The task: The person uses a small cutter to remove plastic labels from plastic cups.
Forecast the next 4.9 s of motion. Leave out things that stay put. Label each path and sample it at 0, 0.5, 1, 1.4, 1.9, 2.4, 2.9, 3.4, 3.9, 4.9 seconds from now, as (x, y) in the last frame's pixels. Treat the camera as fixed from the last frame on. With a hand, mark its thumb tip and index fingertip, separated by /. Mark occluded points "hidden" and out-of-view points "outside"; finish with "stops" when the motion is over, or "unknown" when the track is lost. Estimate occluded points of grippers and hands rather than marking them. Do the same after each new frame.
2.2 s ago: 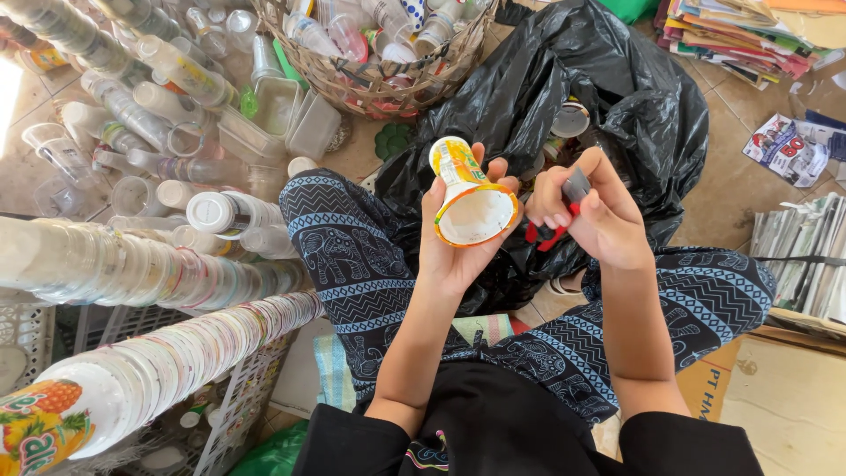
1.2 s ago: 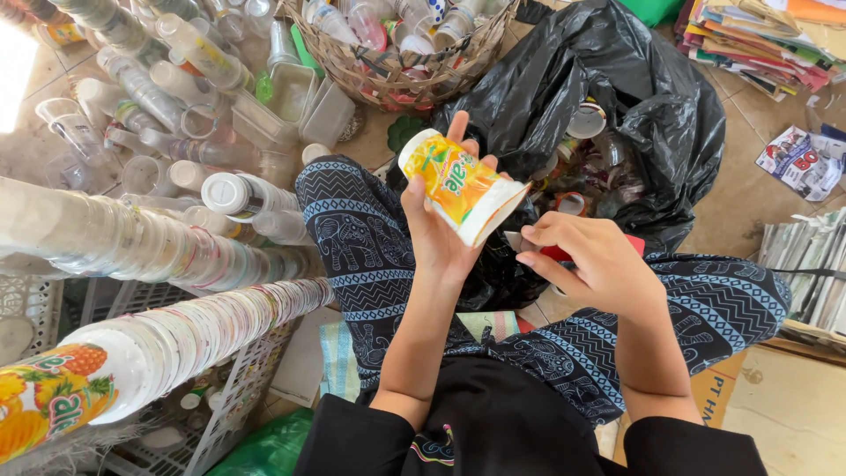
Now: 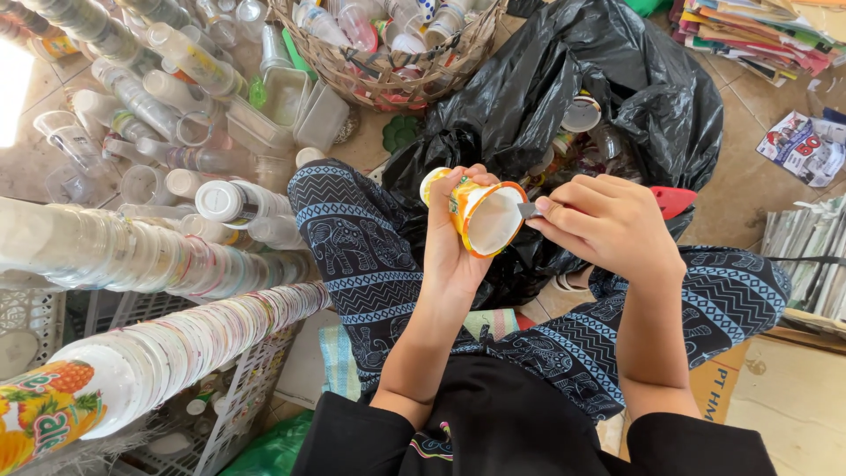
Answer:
yellow printed plastic cup: (477, 212) (476, 211) (455, 208) (405, 228) (290, 298) (98, 252) (92, 272) (134, 255) (124, 257) (189, 244)
red utility cutter: (611, 206) (641, 196) (574, 203) (522, 230) (454, 225) (319, 176) (260, 208) (276, 211) (254, 212) (278, 209)
left hand: (460, 174)/(457, 178) (454, 177)/(453, 172) (432, 170)/(434, 165) (418, 197)/(387, 164) (381, 259)/(286, 198) (217, 211)/(3, 206) (159, 235)/(44, 229) (193, 223)/(92, 223) (179, 222)/(79, 230) (239, 247)/(164, 234)
right hand: (534, 204)/(546, 212) (579, 194)/(597, 190) (553, 207)/(556, 179) (473, 260)/(474, 188) (426, 275)/(404, 142) (294, 226)/(263, 167) (226, 273)/(237, 233) (252, 270)/(223, 222) (239, 283)/(203, 216) (260, 263)/(218, 204)

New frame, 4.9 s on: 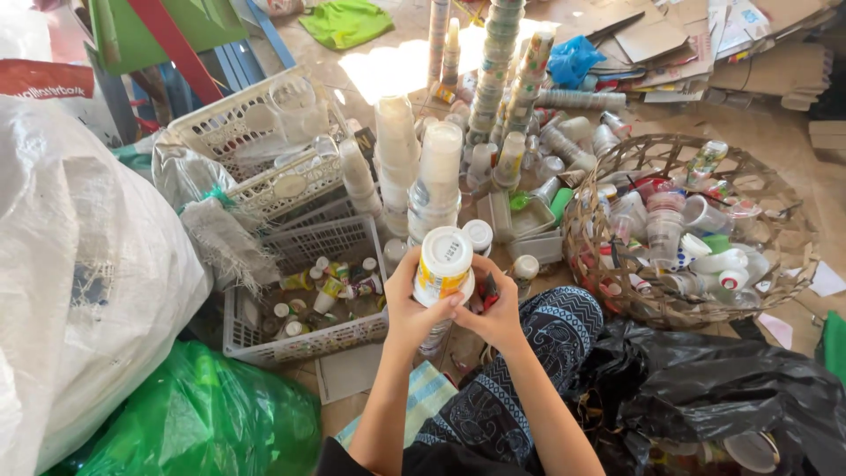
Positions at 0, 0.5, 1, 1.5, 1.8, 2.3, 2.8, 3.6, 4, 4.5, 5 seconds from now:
yellow printed plastic cup: (444, 267) (439, 266) (397, 228) stops
red utility cutter: (489, 295) (488, 292) (546, 298) (631, 335) (639, 333) (595, 331) (624, 342) (697, 348) (708, 364) (716, 427) (719, 439)
white tub with brown label: (749, 451) (749, 451) (749, 451) (749, 451) (749, 451) (749, 451) (749, 451) (760, 312) (773, 322) (760, 381) (796, 377)
left hand: (470, 297)/(441, 251) (454, 297)/(425, 245) (450, 403)/(428, 386) (584, 302)/(602, 301) (575, 307)/(598, 316) (555, 313)/(573, 325) (602, 353)/(610, 338) (590, 378)/(598, 384) (591, 380)/(600, 384) (601, 395)/(609, 402) (635, 354)/(648, 399)
right hand: (446, 310)/(460, 259) (439, 314)/(456, 251) (512, 281)/(530, 237) (652, 287)/(642, 280) (659, 296)/(656, 289) (606, 309)/(603, 303) (616, 326)/(606, 323) (681, 347)/(698, 345) (700, 363)/(711, 365) (702, 423)/(712, 424) (697, 425)/(704, 421)

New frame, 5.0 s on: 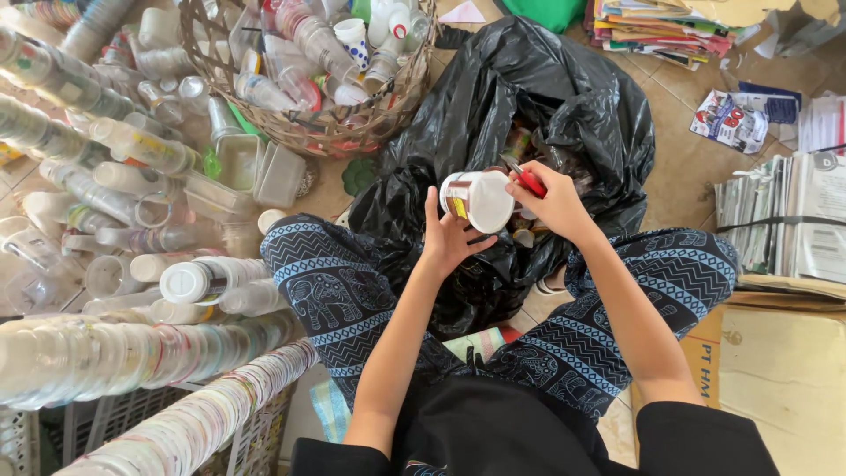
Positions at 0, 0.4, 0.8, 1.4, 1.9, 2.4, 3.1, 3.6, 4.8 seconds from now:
red utility cutter: (529, 181) (543, 163) (516, 221) (513, 260) (524, 259) (530, 242) (537, 231) (528, 223) (466, 261)
white tub with brown label: (477, 201) (463, 180) (380, 286) hidden (301, 385) (327, 360) (367, 326) (357, 301) (335, 297)
left hand: (430, 187)/(475, 196) (411, 141)/(428, 118) (421, 223)/(442, 180) (410, 259)/(409, 172) (381, 261)/(384, 184) (386, 228)/(408, 203) (400, 228)/(413, 213) (388, 225)/(405, 213) (329, 254)/(351, 196)
right hand: (510, 189)/(511, 179) (504, 163)/(514, 157) (481, 208)/(480, 219) (533, 268)/(501, 217) (487, 279)/(494, 245) (488, 256)/(500, 224) (492, 243)/(506, 212) (480, 239)/(495, 206) (443, 270)/(446, 247)

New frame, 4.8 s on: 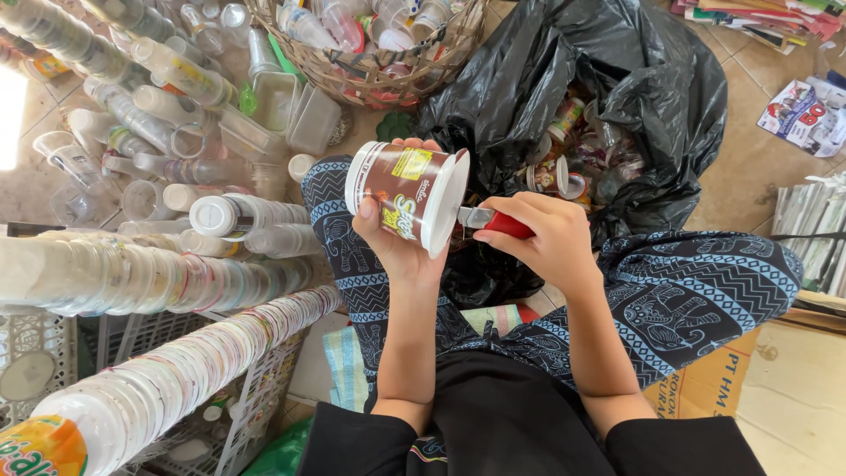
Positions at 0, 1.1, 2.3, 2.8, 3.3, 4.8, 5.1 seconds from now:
red utility cutter: (505, 225) (512, 205) (515, 183) (528, 185) (512, 174) (591, 228) (591, 218)
white tub with brown label: (408, 194) (418, 189) (410, 184) (419, 182) (400, 183) (513, 183) (512, 211)
left hand: (362, 197)/(391, 140) (374, 171)/(401, 154) (368, 166)/(406, 144) (375, 163)/(415, 146) (350, 168)/(392, 145) (457, 195)/(428, 113) (511, 272)/(497, 158)
right hand: (479, 232)/(485, 208) (487, 208)/(496, 187) (467, 195)/(479, 181) (475, 192)/(500, 195) (473, 184)/(494, 182) (545, 214)/(558, 208) (553, 200)/(565, 194)

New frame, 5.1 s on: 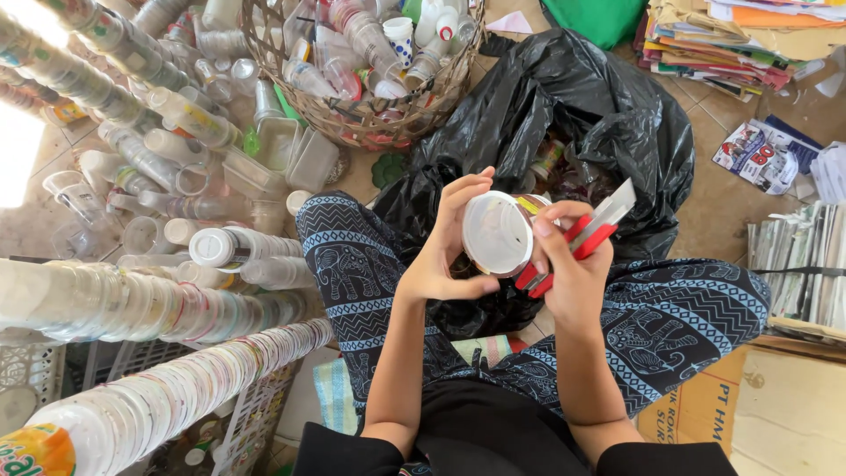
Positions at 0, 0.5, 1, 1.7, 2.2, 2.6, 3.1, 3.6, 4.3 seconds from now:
red utility cutter: (578, 239) (588, 249) (548, 249) (568, 232) (538, 229) (537, 248) (546, 253) stops
white tub with brown label: (504, 233) (461, 240) (464, 252) (471, 223) (450, 212) (448, 225) (451, 234) (453, 238) (463, 237)
left hand: (503, 290)/(489, 183) (397, 231)/(454, 193) (416, 201)/(478, 211) (385, 241)/(432, 169) (504, 233)/(417, 167) (517, 252)/(416, 176) (513, 263)/(412, 188) (517, 253)/(416, 188) (510, 232)/(425, 195)
right hand: (542, 223)/(553, 216) (627, 245)/(571, 189) (530, 256)/(521, 215) (529, 220)/(541, 196) (497, 227)/(503, 192) (525, 261)/(523, 235) (539, 268)/(531, 240) (541, 264)/(531, 236) (535, 256)/(531, 234)

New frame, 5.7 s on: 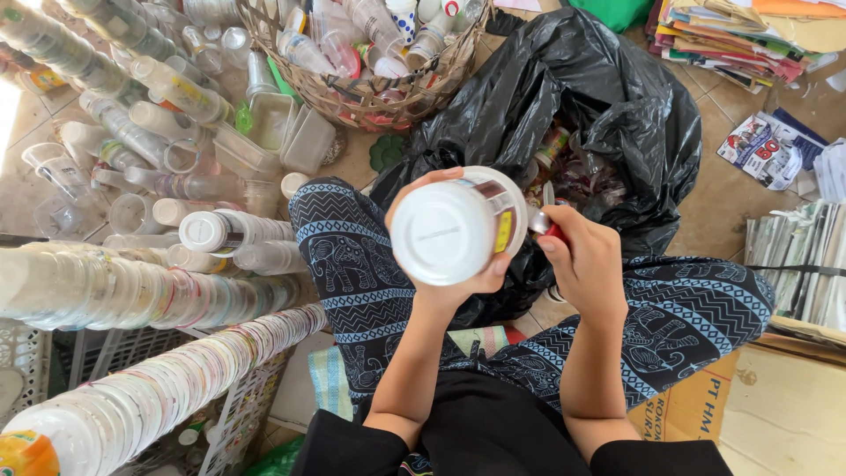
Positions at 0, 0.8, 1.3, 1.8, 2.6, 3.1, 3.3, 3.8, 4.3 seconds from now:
red utility cutter: (551, 230) (551, 247) (551, 246) (553, 252) (543, 248) (539, 250) (554, 247) (572, 244) (562, 247)
white tub with brown label: (457, 226) (463, 243) (457, 243) (456, 242) (455, 232) (441, 230) (447, 234) (459, 253) (447, 245)
left hand: (539, 266)/(445, 189) (504, 235)/(425, 191) (505, 239)/(431, 191) (500, 242)/(433, 187) (489, 254)/(432, 195) (510, 255)/(421, 195) (520, 255)/(431, 192) (501, 254)/(436, 205) (504, 288)/(429, 197)
right hand: (543, 238)/(537, 218) (547, 262)/(532, 234) (545, 256)/(534, 231) (552, 271)/(536, 238) (542, 260)/(529, 241) (537, 267)/(525, 242) (562, 260)/(533, 243) (524, 235)/(529, 230) (523, 238)/(523, 242)

